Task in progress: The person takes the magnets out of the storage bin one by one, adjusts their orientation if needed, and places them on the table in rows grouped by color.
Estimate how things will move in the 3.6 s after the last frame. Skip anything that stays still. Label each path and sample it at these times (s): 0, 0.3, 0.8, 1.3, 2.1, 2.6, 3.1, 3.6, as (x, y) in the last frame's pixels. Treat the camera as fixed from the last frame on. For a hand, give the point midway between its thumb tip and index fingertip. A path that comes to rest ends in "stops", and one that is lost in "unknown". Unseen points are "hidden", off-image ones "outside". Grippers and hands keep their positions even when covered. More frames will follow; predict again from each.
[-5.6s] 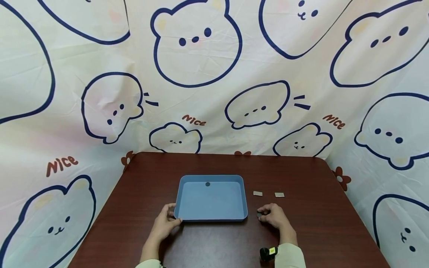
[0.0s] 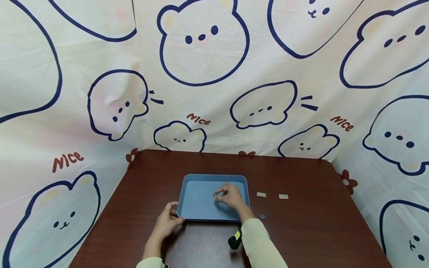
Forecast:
dark gray round magnet: (216, 195) (221, 196) (230, 198) (242, 201) (260, 207) (274, 212) (283, 216) (285, 218)
right hand: (211, 196) (216, 197) (225, 199) (238, 202) (257, 209) (270, 212) (279, 217) (282, 218)

